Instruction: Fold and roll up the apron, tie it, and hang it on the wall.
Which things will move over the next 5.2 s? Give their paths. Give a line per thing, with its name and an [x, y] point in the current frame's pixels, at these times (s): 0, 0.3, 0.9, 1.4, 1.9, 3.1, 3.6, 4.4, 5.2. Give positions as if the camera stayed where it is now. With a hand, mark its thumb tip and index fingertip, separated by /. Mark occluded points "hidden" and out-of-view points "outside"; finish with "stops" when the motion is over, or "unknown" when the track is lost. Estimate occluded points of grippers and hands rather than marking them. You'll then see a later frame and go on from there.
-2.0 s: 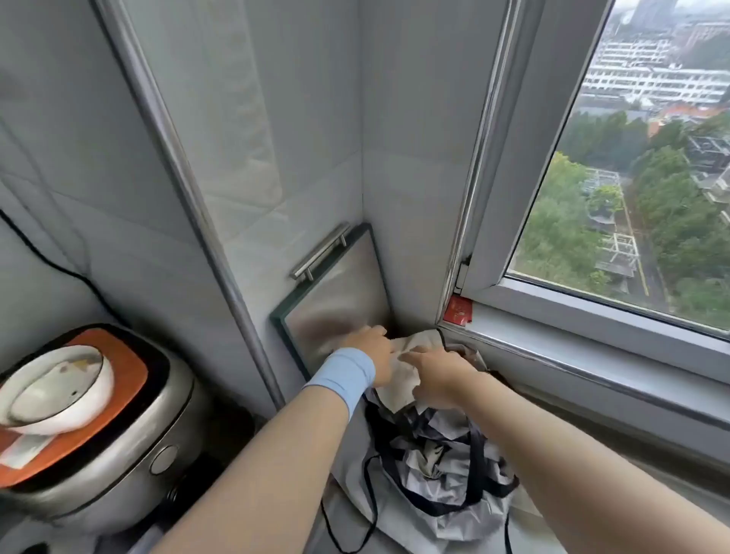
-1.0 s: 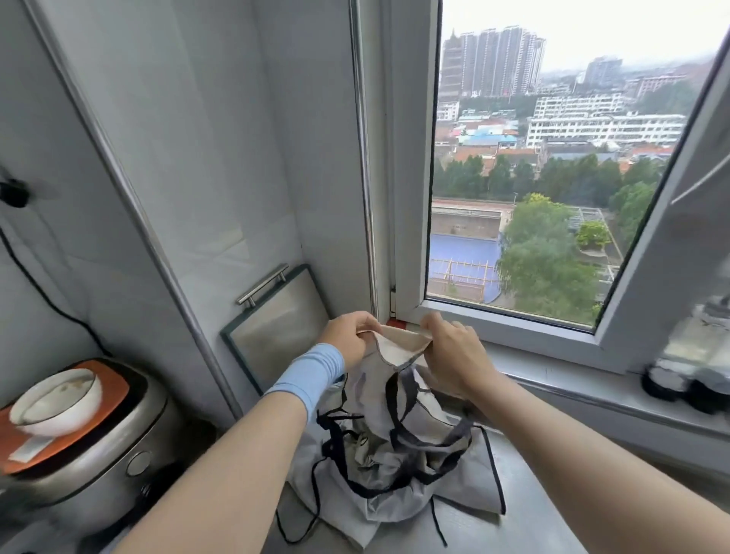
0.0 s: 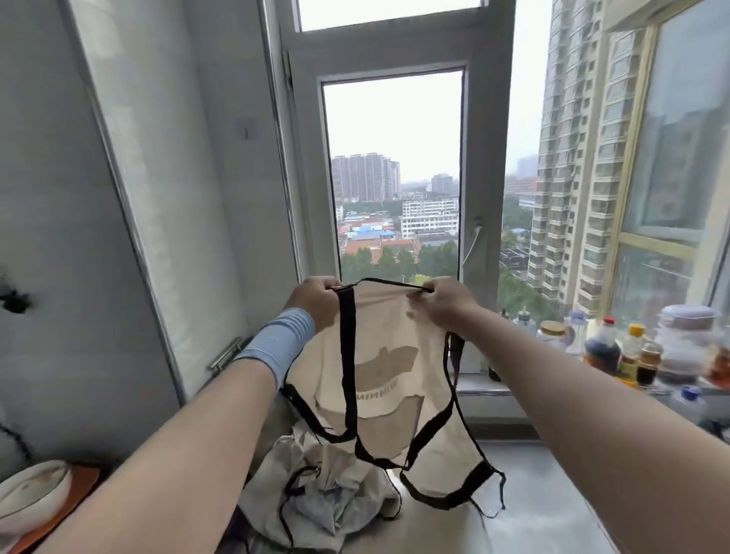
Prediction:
beige apron with black trim and straps: [386, 383] [410, 416] [450, 471] [444, 456] [450, 527] [465, 544] [461, 530] [463, 531] [433, 477]
left hand: [340, 300]/[345, 308] [345, 274]/[346, 297] [368, 336]/[374, 342] [397, 379]/[387, 356] [429, 500]/[419, 481] [434, 505]/[442, 510] [420, 467]/[415, 467] [402, 491]/[400, 502] [437, 492]/[427, 464]
right hand: [406, 292]/[413, 308] [455, 295]/[466, 308] [486, 327]/[495, 326] [453, 382]/[458, 365] [452, 488]/[449, 475] [486, 508]/[482, 507] [479, 465]/[472, 470] [492, 476]/[491, 478] [467, 467]/[467, 448]

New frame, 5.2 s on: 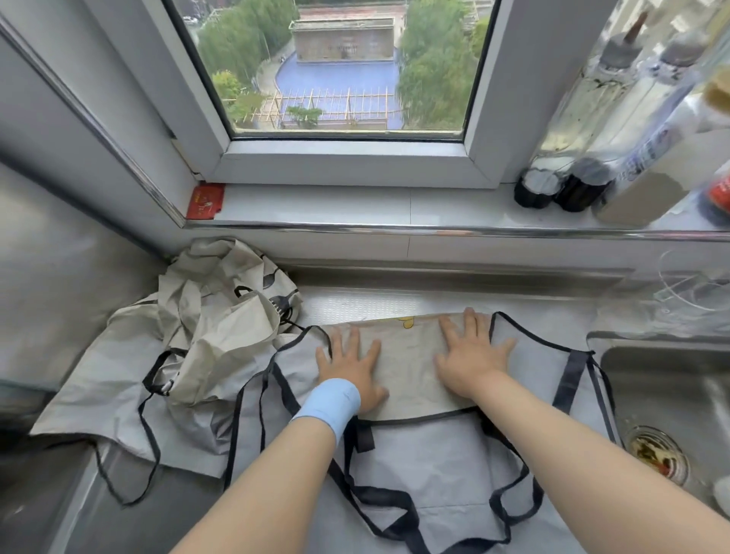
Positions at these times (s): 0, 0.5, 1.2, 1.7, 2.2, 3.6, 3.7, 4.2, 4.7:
beige apron with black trim and straps: [422, 451] [422, 451] [422, 451] [422, 451] [422, 451] [415, 445] [416, 441] [426, 430] [422, 447]
crumpled beige apron with whisk print: [188, 348] [176, 338] [151, 318] [175, 326] [205, 341] [168, 344] stops
left hand: [383, 387]/[376, 338] [256, 326]/[259, 294] outside [141, 331]/[162, 287] [160, 307]/[178, 267] [336, 355]/[338, 337] [350, 383]/[345, 345] [345, 351]/[342, 327] [331, 386]/[333, 354]
right hand: [438, 349]/[444, 313] [300, 332]/[291, 299] [143, 345]/[165, 300] [166, 296]/[192, 235] [180, 343]/[171, 325] [373, 355]/[369, 333] [377, 369]/[376, 336] [380, 346]/[379, 322] [366, 372]/[360, 342]

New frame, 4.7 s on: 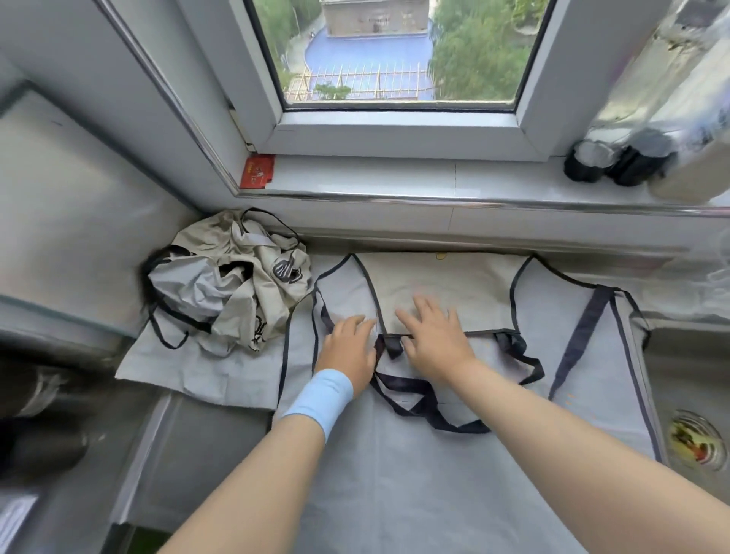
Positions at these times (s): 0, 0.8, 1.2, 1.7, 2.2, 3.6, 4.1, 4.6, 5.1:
beige apron with black trim and straps: [456, 406] [457, 451] [439, 500] [470, 493] [477, 458] [462, 375] [466, 388] [461, 400] [473, 395]
left hand: [372, 345]/[374, 317] [269, 498]/[256, 485] [249, 527]/[270, 485] outside/[438, 490] [378, 392]/[386, 368] [375, 298]/[368, 303] [393, 316]/[391, 289] [418, 321]/[431, 286] [437, 314]/[431, 310]
right hand: [405, 335]/[398, 307] [364, 541]/[365, 488] [329, 551]/[327, 517] [435, 474]/[436, 483] [445, 373]/[434, 361] [383, 246]/[383, 254] [440, 294]/[438, 303] [416, 308]/[419, 312] [483, 277]/[476, 282]

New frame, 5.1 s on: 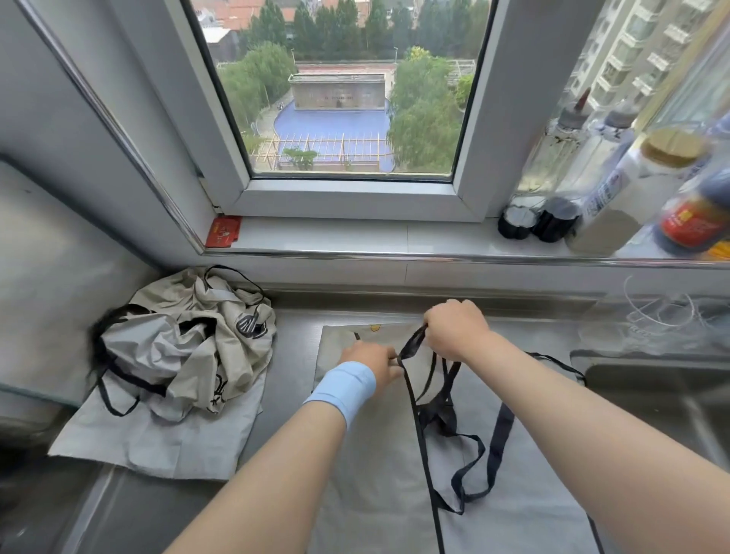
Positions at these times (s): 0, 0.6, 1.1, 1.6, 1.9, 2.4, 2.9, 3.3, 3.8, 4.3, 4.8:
beige apron with black trim and straps: [439, 445] [438, 445] [423, 434] [420, 432] [421, 453] [421, 453] [421, 453] [421, 453] [421, 453] [401, 446] [375, 476]
left hand: [398, 364]/[392, 361] [395, 352]/[396, 346] [346, 282]/[343, 268] [325, 333]/[337, 329] [349, 364]/[330, 333] [353, 386]/[336, 344] [344, 470]/[330, 426] outside/[332, 493] [341, 517]/[343, 459] outside/[460, 527] [433, 469]/[433, 481]
right hand: [438, 326]/[433, 331] [442, 290]/[443, 292] [365, 325]/[367, 314] [406, 322]/[410, 308] [376, 377]/[377, 352] [364, 398]/[369, 361] [368, 468]/[370, 440] [381, 521]/[384, 489] [383, 520]/[384, 483] [518, 543]/[558, 510] [410, 529]/[423, 515]

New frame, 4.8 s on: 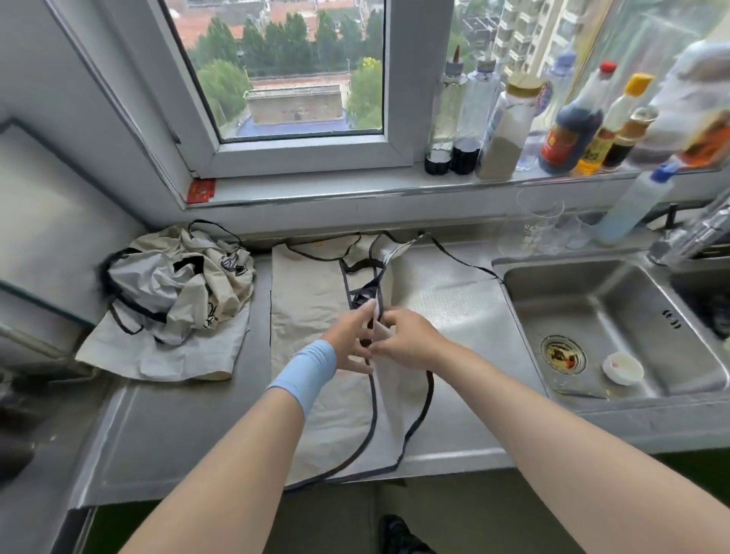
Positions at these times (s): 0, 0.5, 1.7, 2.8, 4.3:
beige apron with black trim and straps: [348, 360] [318, 369] [337, 338] [331, 323] [330, 334]
left hand: [378, 305]/[383, 323] [275, 387]/[270, 390] [298, 266]/[301, 274] [317, 230]/[314, 236] [258, 328]/[251, 337]
right hand: [366, 347]/[376, 341] [328, 367]/[319, 348] [351, 249]/[358, 226] [320, 253]/[320, 248] [306, 287]/[303, 262]

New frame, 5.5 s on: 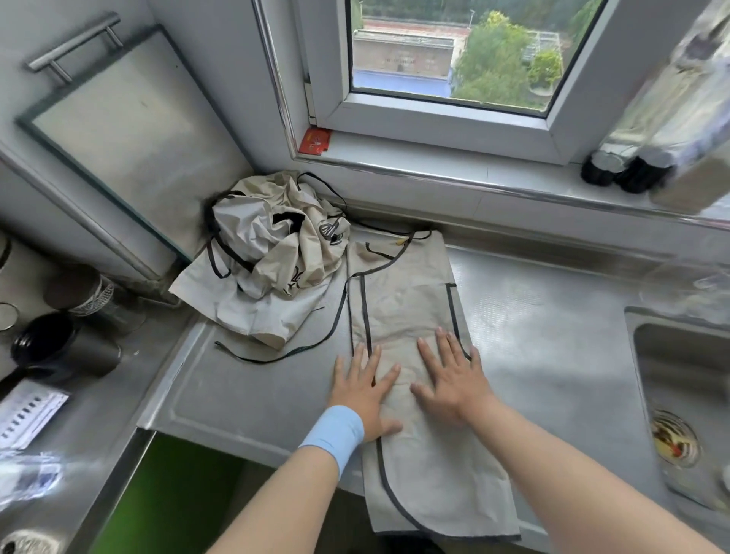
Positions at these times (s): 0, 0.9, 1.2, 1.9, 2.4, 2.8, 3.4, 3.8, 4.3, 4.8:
beige apron with black trim and straps: [416, 383] [416, 383] [425, 377] [436, 358] [425, 336] [425, 336] [429, 335] [435, 354] [424, 339] [422, 333]
left hand: [399, 420]/[398, 362] [394, 471]/[406, 446] outside/[432, 480] [421, 315]/[430, 288] [421, 368]/[419, 331] [409, 368]/[407, 326] [385, 396]/[402, 373] [398, 362]/[390, 356] [388, 316]/[374, 289] [432, 341]/[431, 309]
right hand: [412, 379]/[422, 337] [456, 553]/[442, 469] [463, 485]/[467, 493] [494, 347]/[485, 354] [448, 371]/[452, 342] [441, 371]/[448, 337] [464, 393]/[463, 392] [478, 355]/[486, 361] [464, 307]/[477, 309] [441, 323]/[442, 301]

